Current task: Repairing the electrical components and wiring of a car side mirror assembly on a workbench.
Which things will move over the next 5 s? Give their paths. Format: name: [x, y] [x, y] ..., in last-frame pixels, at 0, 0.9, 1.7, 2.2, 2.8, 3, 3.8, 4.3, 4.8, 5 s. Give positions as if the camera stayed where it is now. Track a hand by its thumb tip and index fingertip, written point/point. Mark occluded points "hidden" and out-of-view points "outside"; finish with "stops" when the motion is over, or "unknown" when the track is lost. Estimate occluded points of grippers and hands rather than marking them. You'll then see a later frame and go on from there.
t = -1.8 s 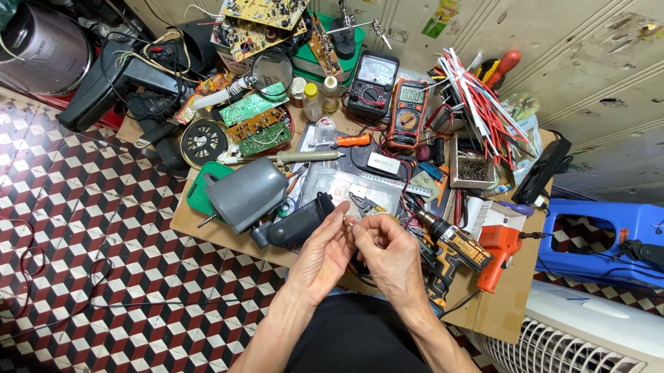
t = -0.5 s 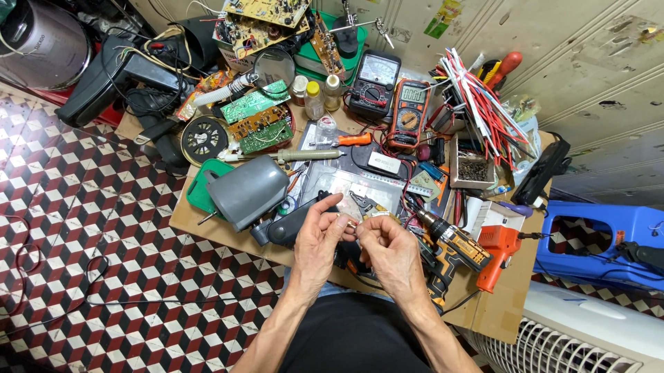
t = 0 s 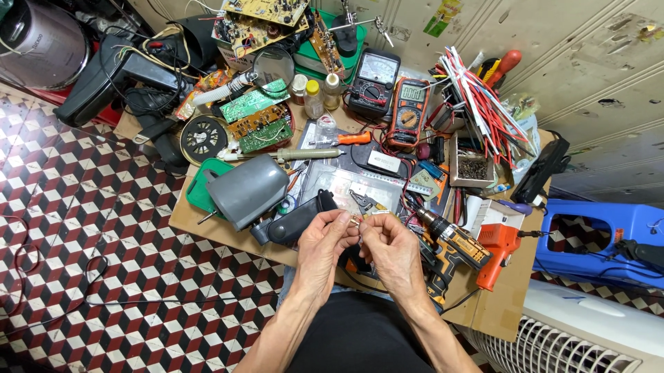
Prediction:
black mirror wiring cable: [354, 228] [356, 226] [357, 224] [359, 224] [360, 223] [361, 224] [364, 224] [396, 223] [396, 215] [392, 213]
left hand: [342, 216]/[347, 212] [345, 216]/[348, 214] [345, 216]/[351, 216] [345, 215]/[352, 214] [342, 212]/[348, 211] [348, 219]/[347, 213] [359, 222]/[363, 221] [319, 189]/[315, 184] [396, 216]/[392, 210] [390, 206]/[390, 204]
right hand: [362, 226]/[361, 230] [365, 223]/[361, 224] [367, 223]/[362, 223] [370, 223]/[363, 223] [372, 223]/[367, 225] [373, 224]/[368, 224] [373, 228]/[372, 225] [401, 220]/[396, 217] [397, 219]/[408, 209] [394, 224]/[409, 210]

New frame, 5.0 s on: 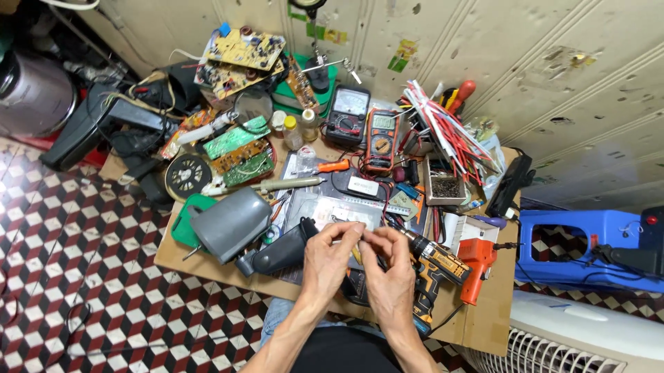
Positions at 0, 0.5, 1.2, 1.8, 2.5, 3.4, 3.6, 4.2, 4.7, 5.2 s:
yellow-handled wire stripper: [351, 238] hidden hidden [336, 225] [346, 235] [396, 224] [396, 219] [395, 210] [398, 210] [392, 210]
black mirror wiring cable: [362, 236] [353, 235] [350, 227] [298, 256] [292, 253] [301, 250] [321, 249] [344, 230] [339, 235] [342, 230]
left hand: [358, 229]/[360, 227] [353, 226]/[357, 220] [359, 225]/[366, 227] [315, 215]/[317, 209] [301, 221]/[305, 215] [315, 217]/[321, 218] [339, 217]/[345, 218] [357, 217]/[361, 221] [359, 219]/[362, 220] [351, 206]/[357, 210]
right hand: [364, 246]/[378, 232] [340, 248]/[339, 249] [368, 213]/[366, 211] [340, 237]/[349, 224] [350, 237]/[351, 243] [406, 220]/[396, 220] [381, 223]/[375, 217] [369, 220]/[367, 220] [374, 217]/[369, 223] [371, 215]/[366, 218]

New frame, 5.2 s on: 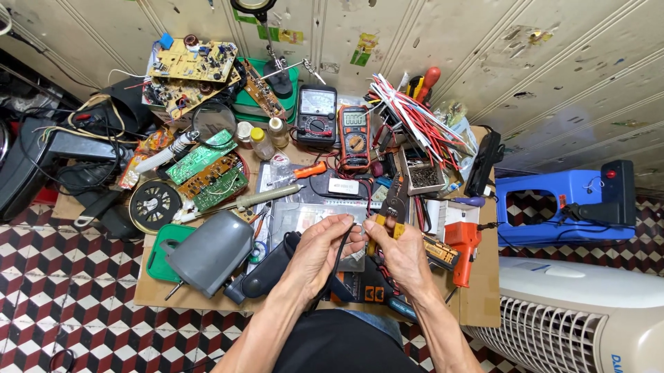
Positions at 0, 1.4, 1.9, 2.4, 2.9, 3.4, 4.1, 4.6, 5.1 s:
yellow-handled wire stripper: [390, 218] [357, 234] [356, 234] [355, 235] [355, 236] [354, 236] [352, 236] [357, 237] [368, 241]
black mirror wiring cable: [341, 243] [328, 225] [328, 225] [328, 226] [326, 227] [325, 227] [322, 226] [327, 226] [334, 230]
left hand: [346, 218]/[352, 220] [342, 217]/[341, 215] [342, 220]/[341, 217] [341, 220]/[339, 217] [339, 221]/[338, 217] [339, 220]/[338, 217] [334, 220]/[336, 216] [336, 221]/[338, 219] [349, 226]/[348, 224]
right hand: [368, 224]/[363, 227] [351, 245]/[347, 240] [351, 246]/[351, 244] [351, 249]/[349, 244] [350, 249]/[349, 246] [348, 248]/[347, 232] [355, 257]/[363, 224] [367, 255]/[366, 226] [366, 248]/[362, 235]

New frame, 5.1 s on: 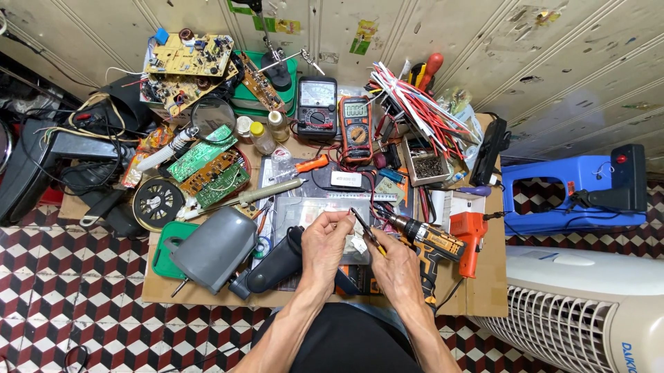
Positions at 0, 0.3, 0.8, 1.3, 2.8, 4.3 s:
yellow-handled wire stripper: [370, 234] [438, 232] [384, 236] [376, 237] [371, 241] [378, 239]
black mirror wiring cable: [336, 224] [328, 232] [331, 227] [325, 232] [325, 234] [339, 229]
right hand: [368, 241]/[365, 228] [436, 226]/[429, 233] [376, 248]/[384, 228] [373, 251]/[385, 225] [367, 258]/[376, 229] [378, 246]/[376, 233]

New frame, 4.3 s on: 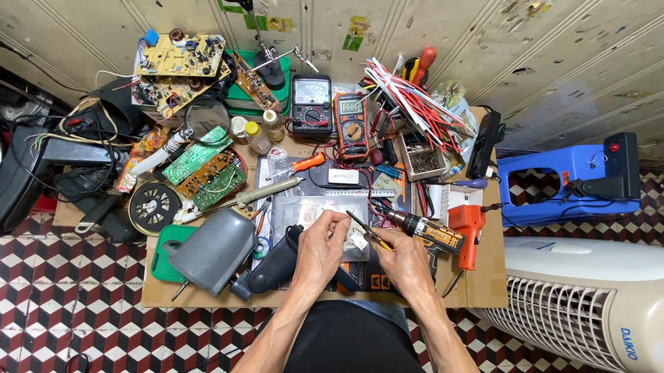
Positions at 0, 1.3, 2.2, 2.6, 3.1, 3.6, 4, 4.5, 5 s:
black mirror wiring cable: [334, 228] [340, 236] [338, 237] [338, 235] [339, 235] [352, 231] [359, 232] [358, 229] [335, 226]
left hand: [346, 221]/[345, 221] [347, 233]/[353, 235] [349, 233]/[350, 234] [349, 231]/[351, 233] [353, 229]/[355, 232] [355, 230]/[360, 230] [357, 230]/[363, 235] [359, 230]/[365, 230] [345, 221]/[349, 215]
right hand: [374, 242]/[372, 230] [365, 239]/[365, 228] [365, 236]/[363, 228] [366, 238]/[365, 228] [366, 234]/[368, 227] [375, 225]/[366, 221] [380, 227]/[370, 221] [379, 221]/[366, 218] [363, 233]/[361, 228]

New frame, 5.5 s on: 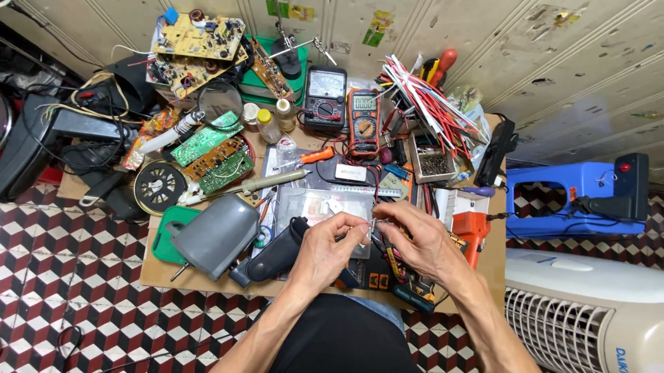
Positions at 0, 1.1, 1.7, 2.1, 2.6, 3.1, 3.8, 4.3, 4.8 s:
black mirror wiring cable: [351, 232] [352, 239] [356, 238] [356, 238] [362, 239] [360, 239] [359, 239] [364, 236] [364, 236]
left hand: [362, 229]/[365, 227] [369, 240]/[366, 242] [369, 241]/[365, 239] [371, 241]/[368, 243] [380, 243]/[375, 241] [377, 243]/[374, 243] [378, 243]/[375, 243] [376, 241]/[375, 238] [376, 240]/[374, 236]
right hand: [383, 229]/[378, 210] [387, 245]/[384, 228] [387, 236]/[386, 237] [386, 244]/[386, 229] [396, 238]/[392, 239] [394, 245]/[391, 232] [394, 246]/[391, 232] [390, 242]/[391, 230] [390, 239]/[391, 231]

